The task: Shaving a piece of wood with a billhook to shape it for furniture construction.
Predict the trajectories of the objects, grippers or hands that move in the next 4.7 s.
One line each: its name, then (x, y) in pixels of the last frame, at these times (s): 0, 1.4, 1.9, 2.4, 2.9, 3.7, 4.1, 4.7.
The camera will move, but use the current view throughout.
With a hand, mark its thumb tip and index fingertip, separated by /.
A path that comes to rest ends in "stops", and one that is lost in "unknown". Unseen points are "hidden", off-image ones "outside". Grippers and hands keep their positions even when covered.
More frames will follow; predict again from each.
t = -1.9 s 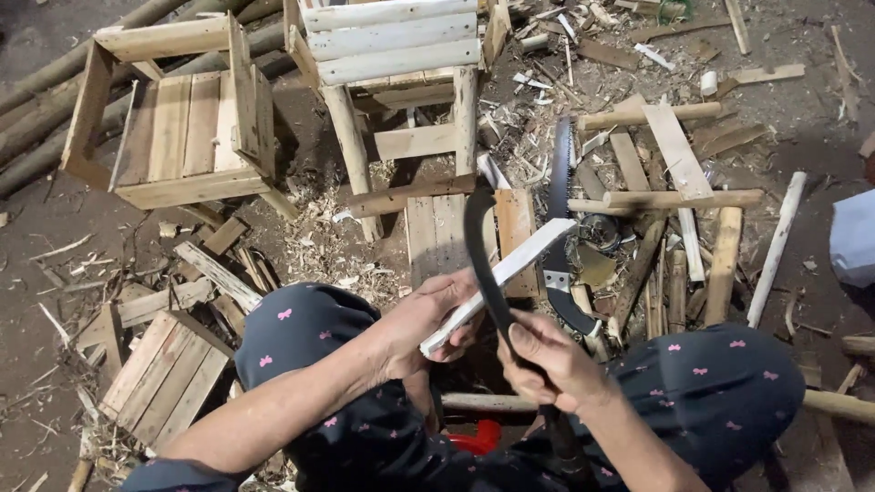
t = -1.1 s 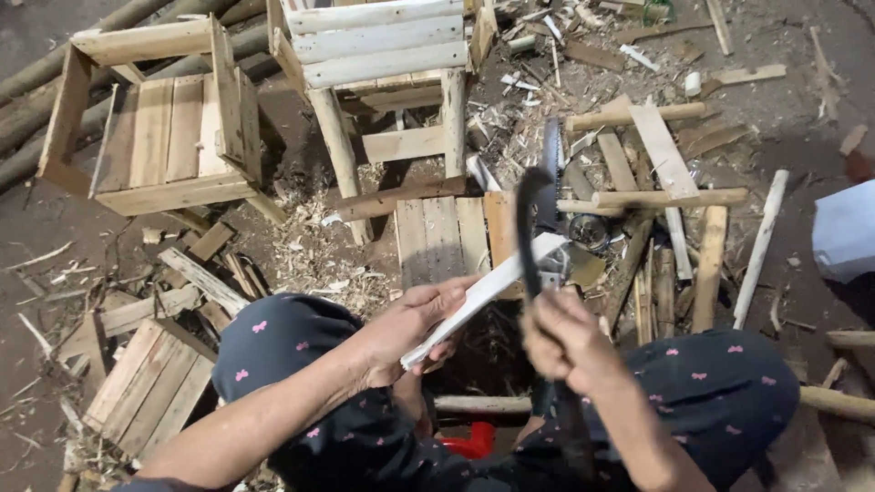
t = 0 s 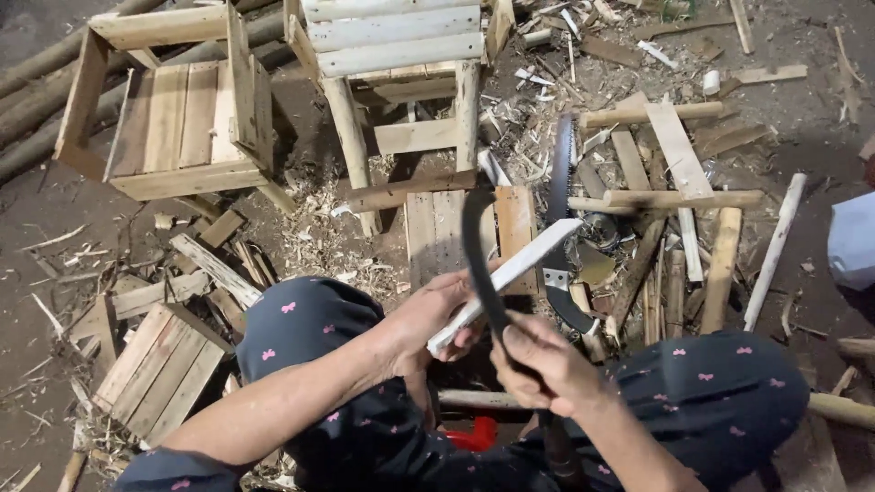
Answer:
pale wooden slat: (502, 280) (486, 284) (485, 297) (491, 288) (496, 282) (494, 283) stops
dark curved billhook: (505, 331) (498, 333) (577, 292) (575, 301) (542, 312) (496, 335) (516, 323) (504, 327)
left hand: (471, 288)/(499, 271) (462, 280)/(487, 271) (463, 294)/(488, 274) (469, 285)/(492, 262) (482, 284)/(498, 258) (467, 285)/(489, 293) (468, 290)/(486, 267) (471, 283)/(495, 283)
right hand: (501, 339)/(489, 355) (500, 326)/(499, 360) (582, 266)/(573, 289) (580, 290)/(555, 303) (542, 318)/(541, 254) (491, 345)/(467, 338) (512, 322)/(500, 312) (510, 330)/(500, 323)

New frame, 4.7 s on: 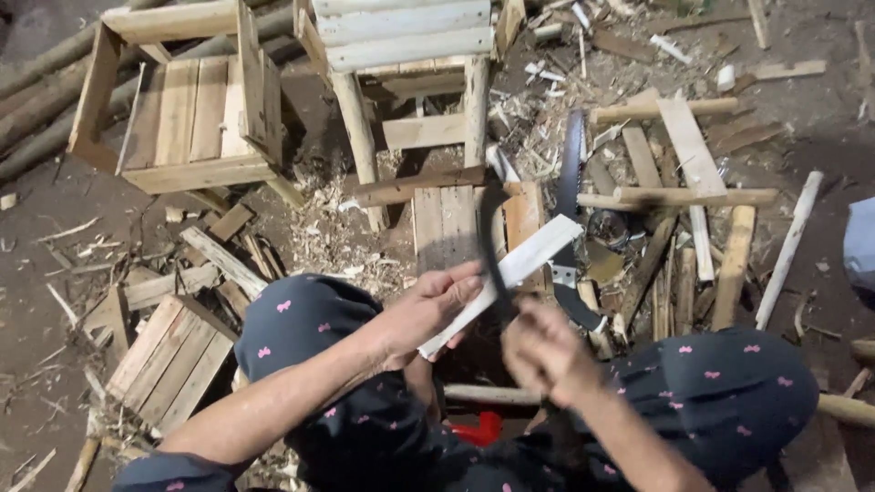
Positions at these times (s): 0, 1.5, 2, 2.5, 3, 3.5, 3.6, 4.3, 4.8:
dark curved billhook: (513, 321) (517, 321) (568, 293) (593, 288) (523, 310) (553, 295) (602, 284) (550, 301) (504, 319)
left hand: (481, 277)/(505, 277) (483, 281)/(507, 274) (471, 292)/(496, 280) (461, 281)/(488, 266) (477, 282)/(503, 273) (463, 289)/(492, 273) (460, 286)/(492, 271) (472, 279)/(495, 262) (470, 282)/(489, 270)
right hand: (519, 325)/(509, 317) (508, 328)/(488, 321) (570, 284)/(553, 272) (593, 267)/(588, 289) (517, 321)/(517, 330) (557, 284)/(547, 285) (605, 257)/(597, 276) (552, 281)/(538, 300) (503, 318)/(500, 320)

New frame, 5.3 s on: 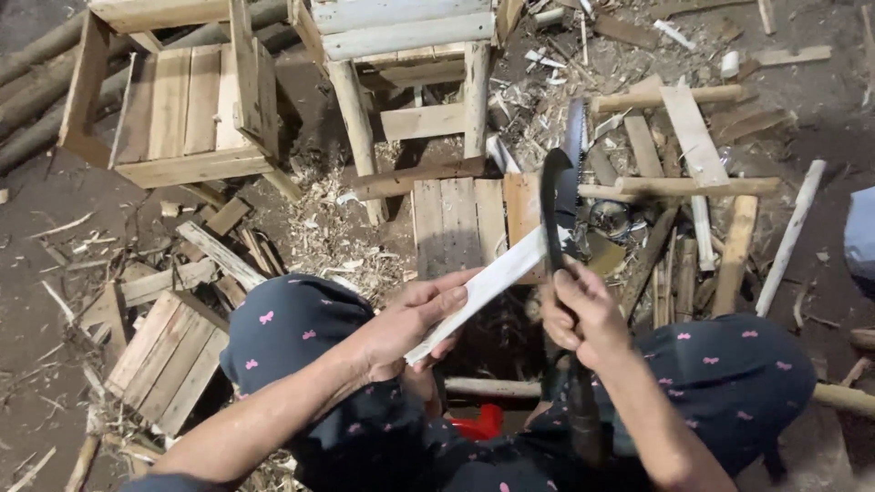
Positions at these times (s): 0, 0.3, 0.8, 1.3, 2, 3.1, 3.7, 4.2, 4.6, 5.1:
pale wooden slat: (481, 290) (482, 293) (490, 285) (510, 280) (509, 277) (498, 279) (491, 279) (500, 294) (497, 275) (493, 298)
dark curved billhook: (561, 283) (587, 279) (604, 279) (582, 276) (585, 278) (576, 270) (563, 266) (587, 259) (568, 260) (569, 262)
left hand: (462, 294)/(485, 273) (455, 300)/(481, 281) (462, 288)/(490, 284) (485, 282)/(510, 266) (486, 282)/(505, 260) (478, 279)/(509, 268) (471, 276)/(504, 270) (478, 297)/(501, 280) (471, 279)/(499, 263) (472, 296)/(499, 279)
right hand: (561, 273)/(545, 262) (582, 250)/(574, 268) (612, 275)/(605, 214) (578, 260)/(584, 216) (583, 271)/(587, 214) (576, 273)/(580, 213) (554, 261)/(570, 200) (582, 237)/(567, 213) (563, 256)/(568, 203) (552, 241)/(542, 218)

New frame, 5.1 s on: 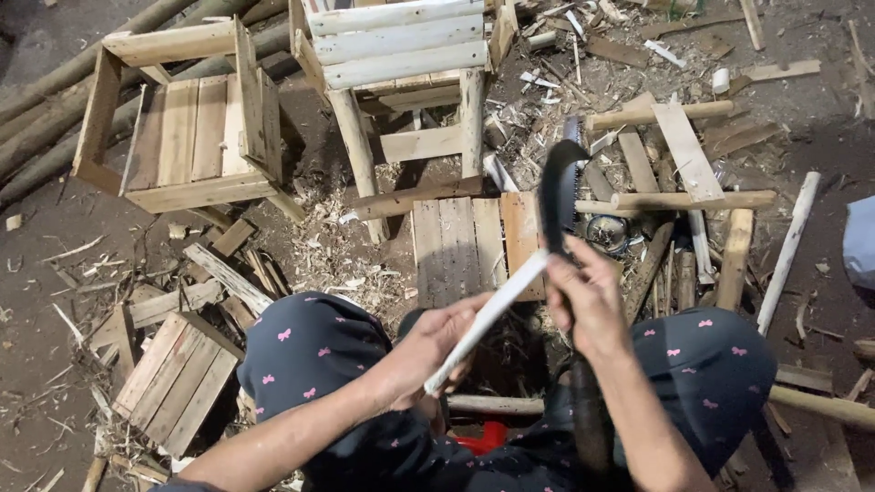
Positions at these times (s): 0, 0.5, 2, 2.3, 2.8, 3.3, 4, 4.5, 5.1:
pale wooden slat: (489, 317) (488, 285) (476, 300) (477, 290) (478, 300) (478, 297) (477, 312) (477, 308) (488, 305)
dark curved billhook: (563, 280) (505, 313) (575, 274) (490, 323) (501, 323) (500, 325) (532, 310) (558, 302) (508, 337)
left hand: (469, 316)/(496, 298) (460, 287)/(482, 271) (446, 307)/(472, 292) (455, 297)/(477, 283) (454, 304)/(472, 284) (452, 301)/(476, 282) (459, 316)/(485, 295) (455, 307)/(482, 288) (464, 307)/(482, 293)
right hand: (547, 260)/(537, 237) (497, 317)/(494, 332) (573, 261)/(568, 272) (489, 332)/(480, 327) (498, 327)/(500, 335) (489, 340)/(503, 361) (524, 302)/(524, 323) (561, 298)/(562, 322) (500, 342)/(502, 357)

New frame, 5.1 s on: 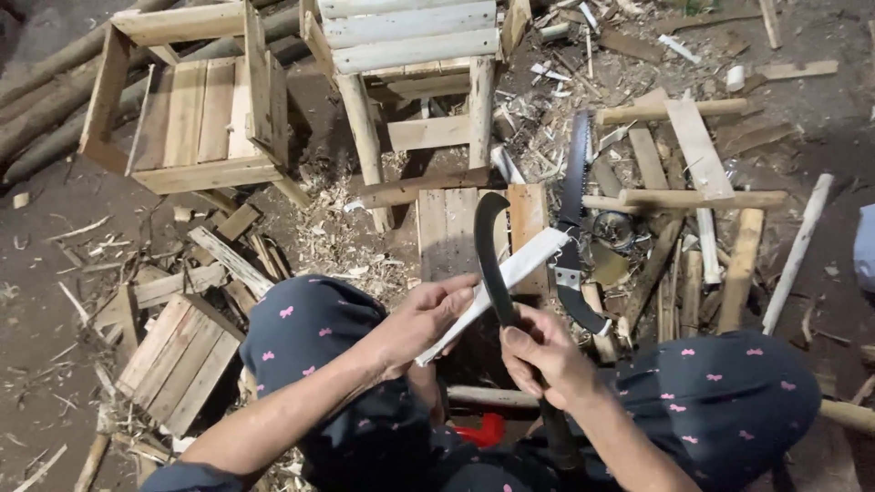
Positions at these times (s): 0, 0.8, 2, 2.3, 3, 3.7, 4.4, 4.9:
pale wooden slat: (492, 291) (496, 279) (487, 284) (480, 288) (524, 219) (507, 230) (485, 223) (499, 233)
dark curved billhook: (511, 324) (554, 300) (509, 319) (584, 282) (511, 277) (535, 253) (584, 231) (529, 252)
left hand: (468, 292)/(487, 279) (471, 284)/(490, 264) (462, 290)/(481, 266) (450, 294)/(476, 271) (492, 223)/(525, 208) (486, 226)/(509, 217) (460, 225)/(495, 210) (474, 235)/(506, 225)
right hand: (503, 328)/(504, 344) (554, 295)/(546, 319) (507, 321)/(509, 339) (587, 269)/(583, 292) (503, 278)/(492, 292) (533, 251)/(532, 285) (589, 215)/(579, 250) (528, 243)/(523, 279)

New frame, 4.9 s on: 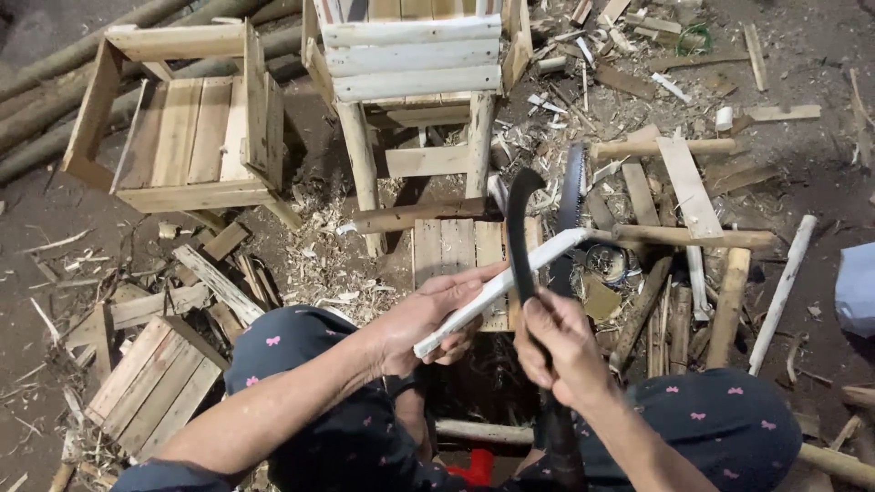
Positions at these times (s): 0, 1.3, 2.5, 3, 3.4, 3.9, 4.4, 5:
pale wooden slat: (500, 286) (502, 286) (499, 293) (498, 312) (500, 313) (505, 307) (490, 295) (509, 295)
dark curved billhook: (530, 307) (500, 330) (499, 340) (600, 301) (594, 301) (595, 302) (586, 303) (492, 355)
left hand: (475, 288)/(508, 277) (479, 288)/(498, 298) (471, 290)/(487, 307) (476, 321)/(498, 294) (470, 309)/(490, 304) (495, 327)/(498, 322) (490, 316)/(500, 300) (490, 297)/(510, 293)
right hand: (530, 298)/(523, 335) (491, 336)/(503, 369) (488, 340)/(493, 388) (609, 264)/(581, 237) (603, 276)/(565, 233) (605, 279)/(574, 230) (593, 283)/(563, 268) (494, 361)/(483, 373)

